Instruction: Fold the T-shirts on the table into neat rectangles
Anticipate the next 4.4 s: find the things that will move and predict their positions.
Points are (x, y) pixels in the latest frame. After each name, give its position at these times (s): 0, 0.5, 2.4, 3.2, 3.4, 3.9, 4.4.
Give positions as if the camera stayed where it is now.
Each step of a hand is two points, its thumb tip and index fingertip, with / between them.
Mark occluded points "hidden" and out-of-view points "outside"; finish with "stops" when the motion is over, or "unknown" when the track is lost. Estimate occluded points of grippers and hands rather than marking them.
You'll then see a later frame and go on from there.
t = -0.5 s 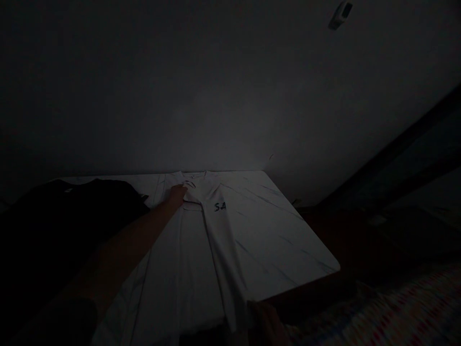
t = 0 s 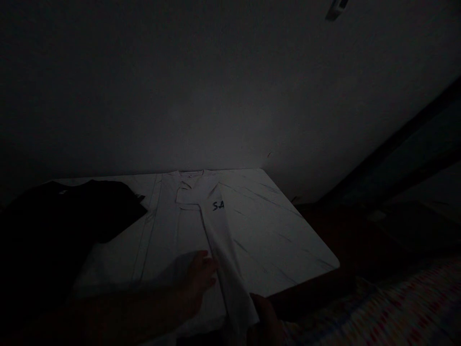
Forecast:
white printed T-shirt: (196, 248) (196, 259) (189, 244) (198, 216) (198, 215) stops
left hand: (216, 259)/(210, 251) (241, 292)/(237, 288) (203, 224)/(204, 222) (193, 183)/(193, 180) (191, 176)/(193, 175) (183, 178)/(183, 178) (182, 178)/(182, 176)

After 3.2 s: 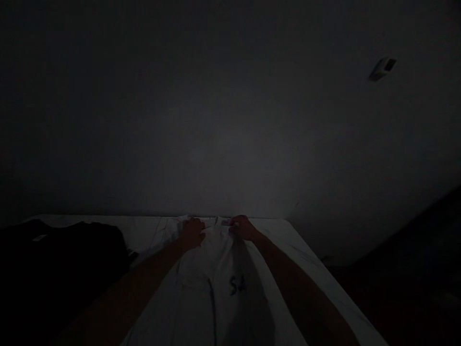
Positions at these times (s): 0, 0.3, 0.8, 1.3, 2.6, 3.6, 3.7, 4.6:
white printed T-shirt: (205, 293) (207, 293) (204, 288) (203, 290) (201, 295) (200, 302) (199, 303) (197, 332)
left hand: (204, 235)/(204, 230) (203, 226)/(206, 225) (194, 229)/(194, 229) (193, 233)/(193, 228) unknown
right hand: (231, 230)/(229, 227) (225, 225)/(225, 223) (224, 225)/(228, 228) (223, 220)/(224, 224) (220, 222)/(223, 223) (224, 234)/(222, 226) (221, 237)/(221, 229) (209, 290)/(208, 278)

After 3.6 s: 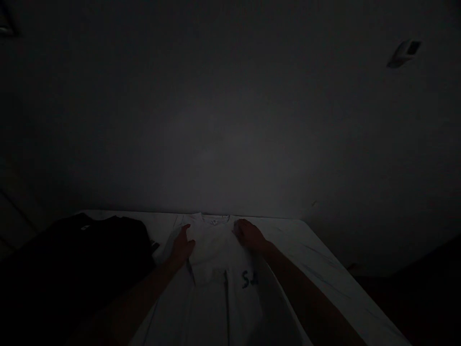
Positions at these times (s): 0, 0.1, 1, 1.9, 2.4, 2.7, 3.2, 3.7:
white printed T-shirt: (213, 293) (213, 294) (211, 318) (210, 319) (211, 310) (213, 298) (214, 294) (213, 305)
left hand: (191, 242)/(190, 226) (187, 243)/(191, 229) (207, 290)/(203, 280) (205, 267)/(209, 257) (207, 255)/(210, 247) (213, 251)/(213, 239) (215, 255)/(213, 238) (203, 239)/(204, 228)
right hand: (236, 231)/(234, 224) (233, 233)/(233, 226) (222, 282)/(221, 271) (228, 293)/(216, 276) (232, 276)/(230, 254) (241, 233)/(238, 227) (236, 230)/(236, 220) (228, 234)/(232, 223)

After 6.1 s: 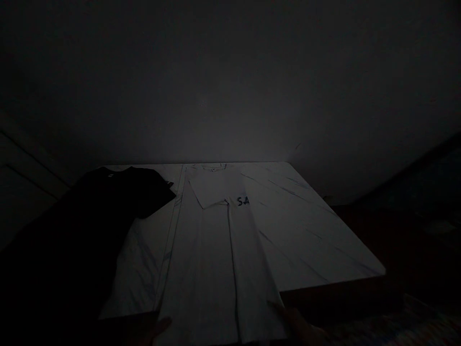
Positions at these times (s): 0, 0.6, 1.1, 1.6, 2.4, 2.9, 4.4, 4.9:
white printed T-shirt: hidden hidden (212, 218) (213, 216) (209, 212) (211, 213) (211, 209) (209, 209)

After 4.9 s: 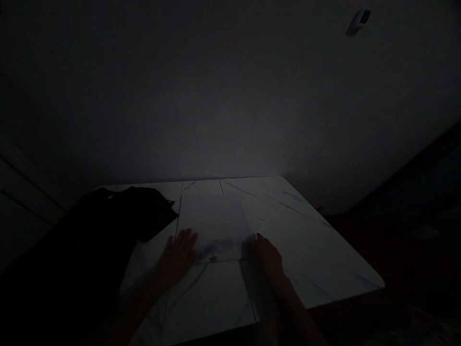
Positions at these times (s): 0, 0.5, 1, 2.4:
white printed T-shirt: (212, 228) (213, 228) (213, 230) (217, 236)
left hand: (192, 249)/(196, 234) (190, 248)/(194, 232) (170, 266)/(173, 267) (196, 231)/(193, 218)
right hand: (251, 242)/(255, 238) (249, 238)/(250, 240) (254, 247)/(255, 250) (258, 247)/(259, 247)

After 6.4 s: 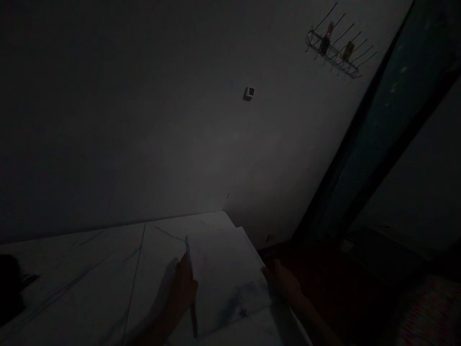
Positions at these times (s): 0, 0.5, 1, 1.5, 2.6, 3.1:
white printed T-shirt: (227, 277) (226, 277) (222, 281) (222, 275) (228, 287) (228, 287)
right hand: (265, 265)/(269, 263) (235, 270)/(240, 254) (228, 243)/(233, 232) (240, 246)/(241, 235) unknown

